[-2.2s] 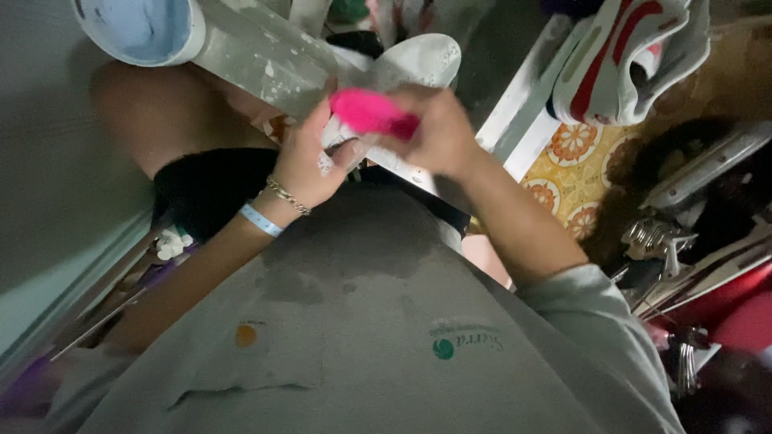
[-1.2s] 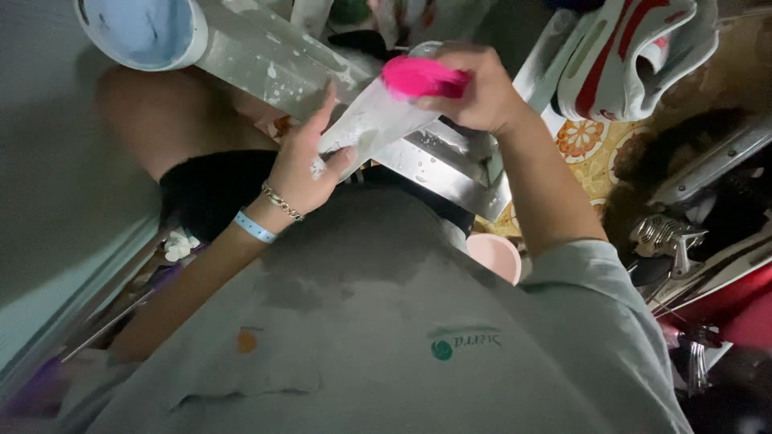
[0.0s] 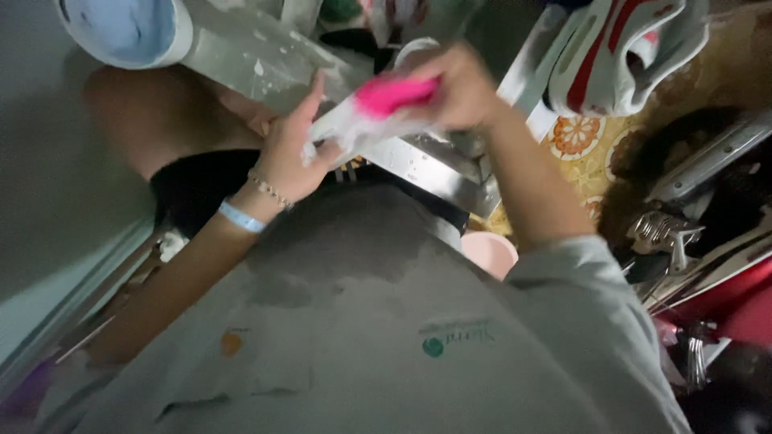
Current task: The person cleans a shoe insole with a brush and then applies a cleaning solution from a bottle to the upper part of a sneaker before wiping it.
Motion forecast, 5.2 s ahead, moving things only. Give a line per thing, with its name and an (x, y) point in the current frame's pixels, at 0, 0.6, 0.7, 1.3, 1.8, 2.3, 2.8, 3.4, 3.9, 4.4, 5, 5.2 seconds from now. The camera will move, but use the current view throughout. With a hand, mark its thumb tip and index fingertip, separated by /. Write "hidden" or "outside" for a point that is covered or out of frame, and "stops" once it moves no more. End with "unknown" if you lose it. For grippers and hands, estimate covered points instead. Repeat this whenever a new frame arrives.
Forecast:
white shoe insole: (362, 121) (362, 108) (375, 112) (396, 86) (397, 81) (390, 74) (391, 69) (389, 67) (395, 66) (398, 63) (382, 99) (376, 114)
pink scrub brush: (396, 94) (387, 120) (429, 84) (401, 113) (387, 129) (413, 89) (397, 100) (421, 100) (374, 137) (362, 140) (361, 140) (422, 79)
left hand: (338, 143)/(316, 70) (333, 143)/(319, 68) (335, 139)/(322, 69) (368, 162)/(368, 95) (378, 154)/(369, 82) (347, 136)/(339, 102) (361, 156)/(362, 77) (381, 147)/(358, 70) (374, 139)/(352, 68) (372, 150)/(370, 104) (346, 158)/(348, 132) (356, 148)/(346, 131)
right hand: (382, 129)/(392, 107) (380, 143)/(377, 117) (416, 113)/(441, 97) (390, 143)/(396, 123) (383, 145)/(386, 120) (391, 122)/(400, 101) (385, 134)/(391, 108) (398, 135)/(405, 112) (364, 165)/(362, 135) (365, 141)/(360, 122) (370, 148)/(379, 130) (406, 111)/(421, 100)

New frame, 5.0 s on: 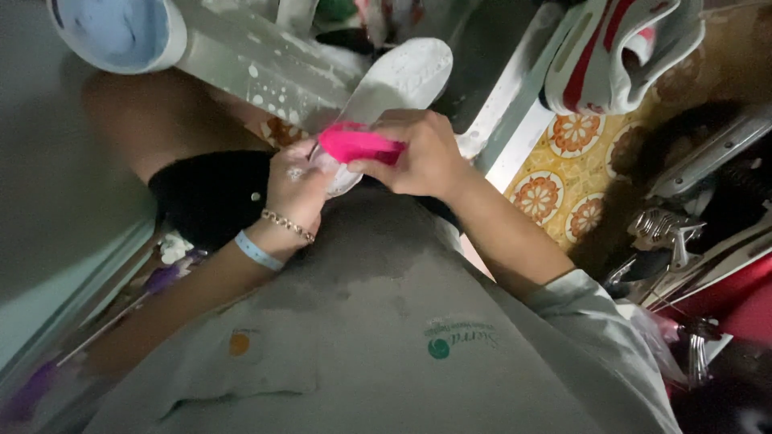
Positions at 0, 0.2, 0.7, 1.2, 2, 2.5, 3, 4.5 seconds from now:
white shoe insole: (380, 104) (375, 118) (377, 119) (369, 119) (364, 148) (362, 150) (354, 164) outside
pink scrub brush: (359, 145) (419, 84) (429, 90) (360, 139) (429, 83) (411, 93) (366, 128) outside
left hand: (346, 163)/(347, 136) (355, 152)/(345, 135) (344, 158)/(346, 146) (340, 170)/(336, 176) (342, 171)/(335, 158) (330, 174)/(317, 180) (328, 167)/(312, 177) (370, 7)/outside
right hand: (368, 152)/(377, 135) (404, 116)/(419, 104) (408, 116)/(415, 96) (366, 146)/(378, 133) (412, 112)/(426, 100) (395, 121)/(407, 105) (368, 148)/(368, 119) (441, 7)/outside

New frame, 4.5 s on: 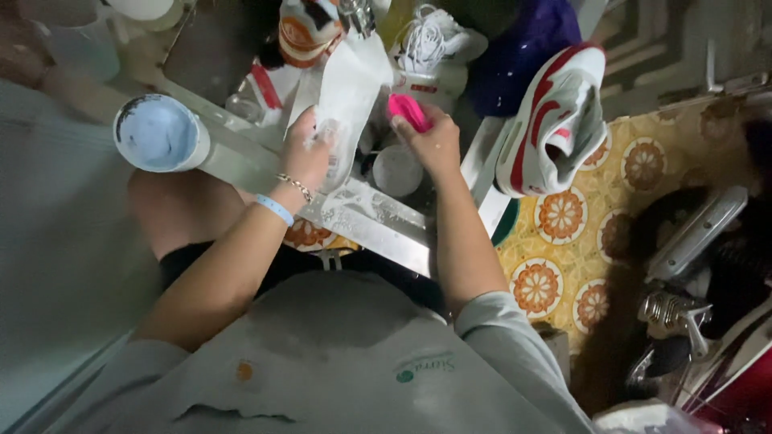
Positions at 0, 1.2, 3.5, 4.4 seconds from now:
white shoe insole: (347, 106) (391, 47) (357, 113) (278, 126)
pink scrub brush: (408, 112) (419, 113) hidden (363, 105)
left hand: (344, 124)/(336, 108) (375, 66)/(377, 49) (330, 46)/(325, 38) (280, 128)/(266, 154)
right hand: (399, 122)/(416, 107) (423, 128)/(427, 122) (365, 108)/(361, 101) (320, 122)/(310, 113)

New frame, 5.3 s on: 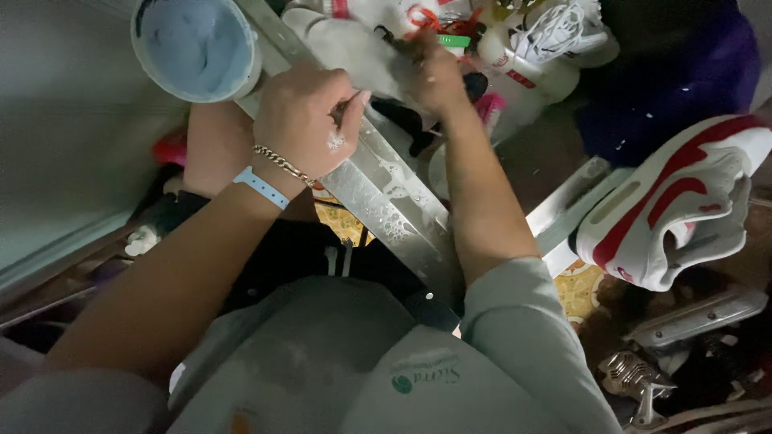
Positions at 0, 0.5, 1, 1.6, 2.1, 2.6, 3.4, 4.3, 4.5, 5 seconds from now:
white shoe insole: (359, 60) (382, 68) (362, 57) (349, 71) (357, 74) (352, 78) (341, 64) stops
clear measuring jug with handle: hidden hidden hidden hidden hidden hidden hidden (389, 44) (382, 63) (376, 55)
left hand: (363, 90)/(338, 112) (365, 89)/(336, 109) (362, 88)/(333, 110) (360, 86)/(330, 108) (363, 85)/(335, 106) (361, 82)/(331, 108) (350, 83)/(332, 106) (330, 118)/(308, 134) stops
right hand: (394, 60)/(407, 41) (402, 94)/(413, 94) (389, 70)/(390, 73) (381, 102)/(380, 86) (371, 107)/(386, 78) (373, 99)/(391, 89) outside (405, 48)/(417, 70) (388, 64)/(411, 81) (383, 54)/(404, 71)

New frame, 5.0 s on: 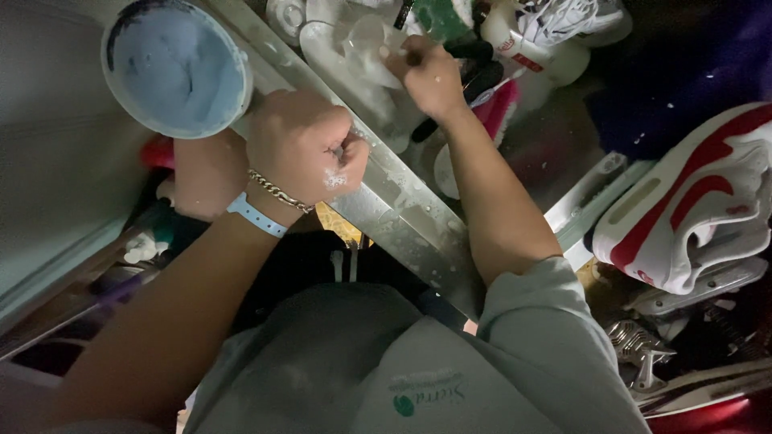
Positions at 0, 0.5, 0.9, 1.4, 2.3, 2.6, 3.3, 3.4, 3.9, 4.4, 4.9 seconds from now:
clear measuring jug with handle: (374, 51) (370, 30) (364, 28) (362, 26) (369, 48) (378, 23) outside outside outside stops
left hand: (332, 137)/(314, 157) (333, 136)/(315, 155) (334, 134)/(314, 154) (333, 133)/(313, 154) (336, 132)/(315, 151) (336, 130)/(317, 157) (348, 139)/(329, 156) (345, 146)/(321, 163) (345, 156)/(353, 174) (354, 167)/(347, 176) (405, 197)/(381, 209)
right hand: (383, 52)/(406, 68) (377, 32)/(403, 49) (370, 28)/(398, 44) (365, 23)/(393, 32) (379, 59)/(407, 62) (390, 25)/(418, 51) outside outside outside outside (709, 100)/outside

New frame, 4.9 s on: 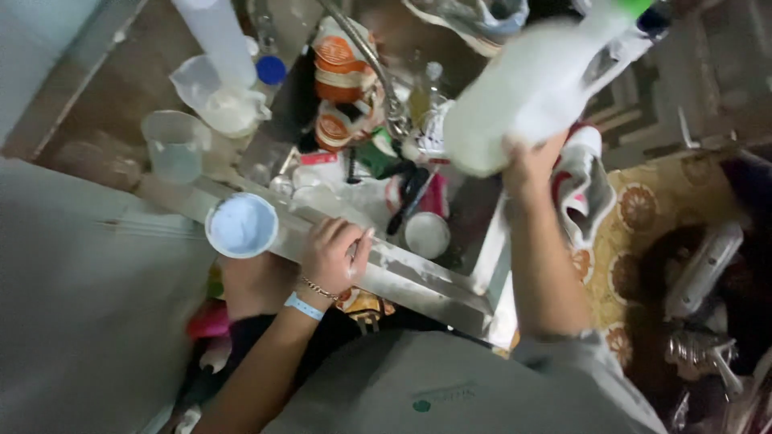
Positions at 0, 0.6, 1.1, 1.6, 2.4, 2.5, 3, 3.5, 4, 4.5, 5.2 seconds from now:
large white plastic bottle: (526, 94) (461, 286) (390, 248) (298, 143) (291, 106) (290, 107) (294, 107) (270, 131) (319, 175) (415, 215) (474, 27)
green bottle cap: (632, 5) (510, 278) (275, 207) (107, 276) (121, 273) (122, 275) (136, 258) (145, 208) (262, 114) (397, 179) outside
left hand: (371, 232)/(361, 245) (510, 285)/(529, 265) (299, 188)/(302, 188) (83, 272)/(119, 253) (123, 278)/(119, 257) (123, 281)/(122, 256) (146, 264)/(131, 247) (160, 214)/(140, 201) (274, 119)/(260, 85) (394, 184)/(405, 181) (368, 234)/(362, 230)
right hand: (505, 135)/(559, 107) (429, 326)/(474, 253) (387, 284)/(418, 204) (317, 186)/(322, 87) (323, 134)/(278, 45) (323, 122)/(272, 48) (320, 139)/(284, 48) (273, 177)/(308, 78) (311, 216)/(358, 128) (403, 261)/(448, 168) (428, 70)/(512, 10)

